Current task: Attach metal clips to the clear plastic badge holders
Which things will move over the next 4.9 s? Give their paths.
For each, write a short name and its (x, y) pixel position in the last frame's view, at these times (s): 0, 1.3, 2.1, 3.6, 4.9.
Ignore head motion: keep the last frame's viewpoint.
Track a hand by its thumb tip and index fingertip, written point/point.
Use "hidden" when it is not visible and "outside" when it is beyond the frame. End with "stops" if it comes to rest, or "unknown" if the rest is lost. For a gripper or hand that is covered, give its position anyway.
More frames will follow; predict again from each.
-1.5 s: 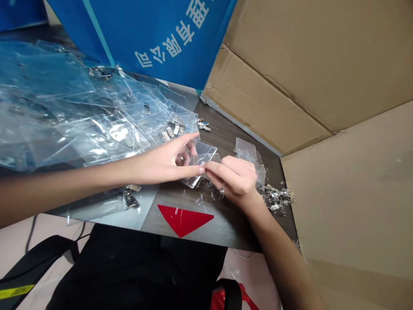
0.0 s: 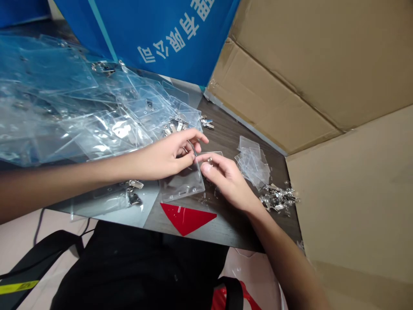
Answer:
clear plastic badge holder: (183, 179) (179, 183) (201, 156) (198, 154) (199, 150)
metal badge clip: (210, 161) hidden (225, 158) (203, 169) (209, 170)
left hand: (198, 160)/(208, 147) (196, 158)/(199, 165) (204, 165)/(206, 141) (197, 158)/(214, 131) (207, 161)/(213, 129)
right hand: (196, 168)/(194, 169) (184, 200)/(187, 171) (200, 162)/(201, 170) (200, 161)/(198, 173) (196, 176)/(193, 173)

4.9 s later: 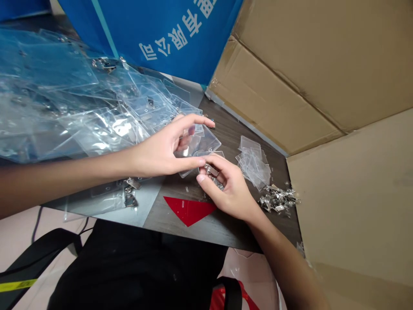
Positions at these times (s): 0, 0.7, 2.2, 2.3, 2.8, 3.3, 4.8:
clear plastic badge holder: hidden hidden (263, 149) (267, 140) (206, 147) (205, 152) (195, 143)
left hand: (209, 160)/(215, 128) (207, 163)/(213, 130) (192, 109)/(189, 86) (200, 126)/(201, 113) (201, 149)/(206, 132) (194, 159)/(205, 136) (203, 157)/(212, 142)
right hand: (197, 176)/(194, 172) (202, 166)/(197, 176) (271, 152)/(267, 150) (277, 145)/(271, 140) (231, 148)/(222, 135) (279, 170)/(287, 167) (233, 138)/(225, 142)

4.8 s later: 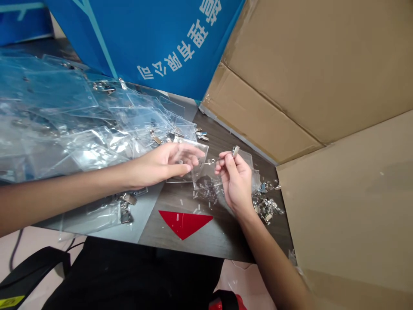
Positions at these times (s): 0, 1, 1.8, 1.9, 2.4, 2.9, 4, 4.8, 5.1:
clear plastic badge holder: (189, 159) (193, 163) (194, 164) (194, 164) (194, 163) (194, 166) (198, 173) (194, 167) (195, 167)
metal badge clip: (235, 152) (217, 184) (216, 183) (217, 182) (218, 176) (223, 172) hidden (215, 173) (221, 174)
left hand: (197, 173)/(205, 157) (195, 176)/(203, 158) (194, 176)/(205, 161) (194, 175)/(205, 162) (195, 176)/(206, 161) (197, 168)/(209, 166) (195, 174)/(206, 182) (197, 166)/(208, 174) (197, 165)/(207, 173)
right hand: (224, 155)/(217, 157) (205, 175)/(206, 183) (205, 175)/(202, 181) (204, 174)/(202, 180) (207, 172)/(202, 174) (208, 167)/(208, 164) (201, 175)/(203, 178) (205, 173)/(205, 160) (215, 173)/(212, 171)

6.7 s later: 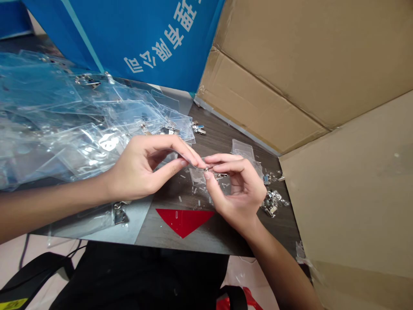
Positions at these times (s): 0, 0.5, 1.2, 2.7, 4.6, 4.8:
clear plastic badge holder: (190, 161) (189, 162) (188, 162) (183, 170) hidden hidden
metal badge clip: (216, 172) (214, 174) (212, 174) (206, 178) hidden hidden
left hand: (189, 159)/(196, 168) (189, 161)/(198, 170) (185, 161)/(196, 166) (194, 171)/(195, 176) (138, 100)/(132, 85) (150, 106)/(135, 91)
right hand: (209, 173)/(211, 174) (209, 173)/(214, 178) (208, 174)/(210, 177) (201, 177)/(195, 179) (263, 177)/(263, 172) (266, 178)/(263, 174)

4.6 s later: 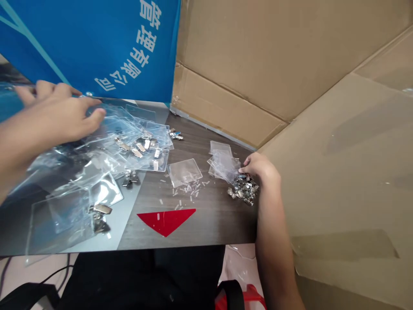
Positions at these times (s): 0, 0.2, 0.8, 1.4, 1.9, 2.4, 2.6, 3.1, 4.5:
clear plastic badge holder: (185, 172) (185, 172) (186, 173) (183, 168) (185, 161) (175, 154) (176, 157) (176, 162) (167, 159)
metal badge clip: hidden (244, 171) hidden hidden (202, 165) (202, 164) (197, 167) (194, 172) (196, 174)
left hand: (112, 117)/(105, 104) (124, 122)/(109, 110) (170, 186)/(175, 184) (169, 186)/(172, 186) (170, 170)/(171, 166) (170, 160)/(169, 158) (170, 165)/(175, 163) (171, 175)/(178, 171) (166, 173)/(172, 159)
right hand: (243, 173)/(242, 168) (245, 173)/(242, 170) (201, 166)/(197, 172) (176, 181)/(187, 164) (184, 168)/(184, 163) (177, 167)/(187, 145) (181, 165)/(180, 166) (173, 171)/(180, 175) (180, 166)/(182, 168)

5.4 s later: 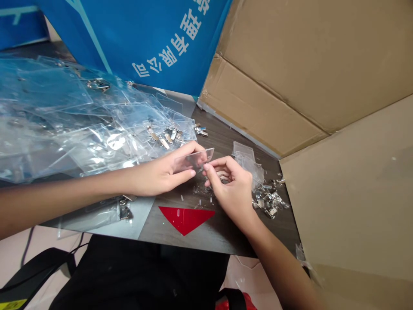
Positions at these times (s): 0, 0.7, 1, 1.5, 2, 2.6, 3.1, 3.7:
clear plastic badge holder: (195, 160) (194, 161) (194, 150) (194, 150) (182, 155) (184, 155) (187, 158) (185, 159)
metal badge clip: (223, 177) (220, 173) (222, 162) (218, 164) (213, 168) stops
left hand: (198, 175)/(204, 167) (194, 161)/(212, 162) (192, 155)/(213, 151) (196, 161)/(211, 152) (201, 164)/(205, 164) (200, 162)/(205, 160) (202, 166)/(209, 163) (201, 165)/(206, 166)
right hand: (204, 166)/(206, 170) (208, 167)/(209, 160) (219, 162)/(214, 157) (215, 164)/(216, 159) (210, 168)/(209, 166) (208, 168)/(210, 164) (208, 168)/(212, 167) (211, 168)/(213, 166)

